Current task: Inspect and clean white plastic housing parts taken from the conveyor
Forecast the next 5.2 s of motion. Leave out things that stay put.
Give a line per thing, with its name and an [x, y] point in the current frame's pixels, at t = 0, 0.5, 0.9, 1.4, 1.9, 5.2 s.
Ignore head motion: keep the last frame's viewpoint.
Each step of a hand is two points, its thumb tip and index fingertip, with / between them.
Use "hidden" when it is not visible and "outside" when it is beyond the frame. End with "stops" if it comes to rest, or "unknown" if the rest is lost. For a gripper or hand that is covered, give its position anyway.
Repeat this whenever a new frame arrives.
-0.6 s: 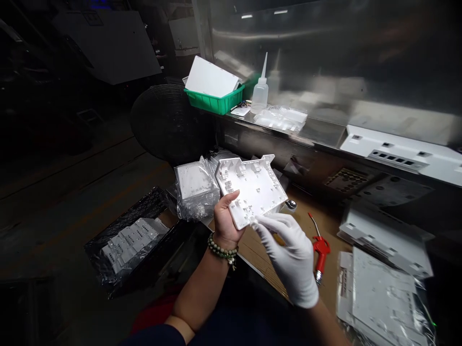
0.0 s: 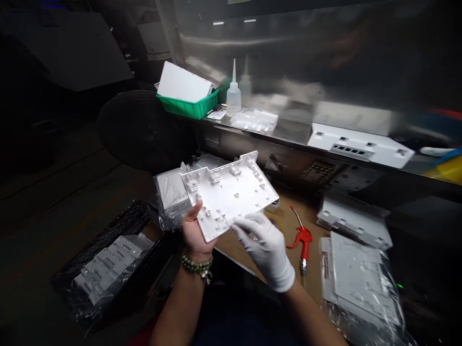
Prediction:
white plastic housing: [230, 196] [214, 210] [218, 230] [217, 239] [212, 240] [235, 225]
left hand: [202, 201]/[207, 186] [178, 217]/[185, 197] [183, 236]/[189, 218] [196, 242]/[190, 215] [217, 241]/[206, 212] [254, 207]/[251, 200]
right hand: [240, 227]/[237, 221] [271, 217]/[269, 212] [278, 197]/[278, 193] [258, 191]/[260, 192] [243, 209]/[244, 204] [263, 215]/[253, 215]

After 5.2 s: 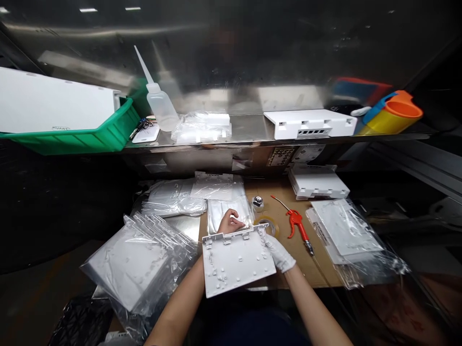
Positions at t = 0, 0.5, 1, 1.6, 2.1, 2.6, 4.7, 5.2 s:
white plastic housing: [237, 259] [244, 248] [291, 237] [302, 267] [241, 278] [128, 299] hidden hidden
clear plastic bag: [227, 213] [228, 210] [253, 222] [276, 234] [227, 262] [127, 318] hidden hidden
stack of bagged white housings: [141, 264] [141, 264] [141, 264] [141, 264] [141, 264] [144, 284] [140, 263] [140, 263]
left hand: [245, 224]/[237, 218] [233, 216]/[232, 219] [245, 226]/[254, 206] [270, 237]/[285, 225] unknown
right hand: [260, 231]/[248, 233] [262, 225]/[256, 232] [313, 256]/[311, 252] [311, 274]/[311, 257] unknown

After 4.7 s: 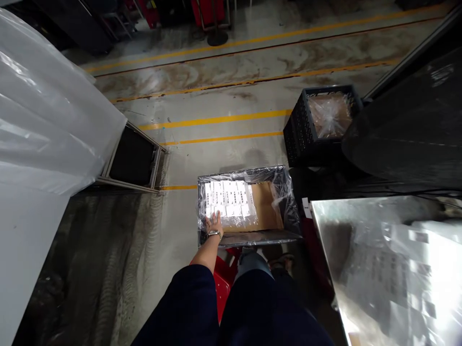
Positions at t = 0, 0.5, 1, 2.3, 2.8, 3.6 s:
stack of bagged white housings: [408, 284] [408, 284] [408, 284] [461, 318] [460, 320] outside
left hand: [228, 219]/[223, 212] [239, 221]/[236, 211] [245, 222]/[242, 210] [421, 284]/[391, 255] [425, 285]/[394, 264] [398, 265]/[385, 259]

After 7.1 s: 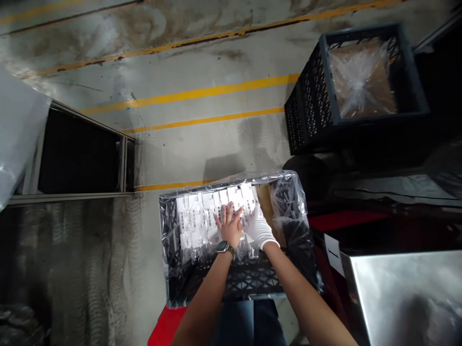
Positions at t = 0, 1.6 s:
stack of bagged white housings: [235, 216] outside
left hand: [239, 220]/[244, 209] outside
right hand: [243, 224]/[257, 204] outside

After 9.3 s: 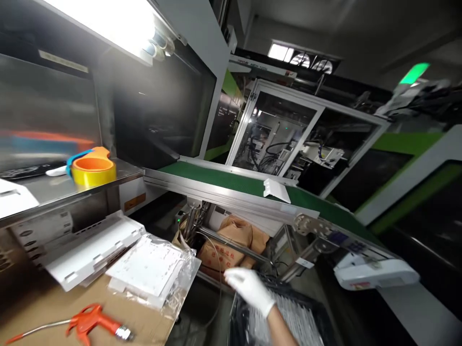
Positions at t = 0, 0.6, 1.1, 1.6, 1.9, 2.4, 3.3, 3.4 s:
white plastic housing: [276, 190] [274, 176] [167, 244] outside outside outside outside outside
right hand: [231, 280]/[226, 275] [275, 176]/[277, 178] [208, 220]/[202, 216] [136, 274]/[128, 267] [120, 291]/[108, 285] [106, 289]/[77, 307] [99, 313]/[90, 310] [100, 309]/[93, 305]

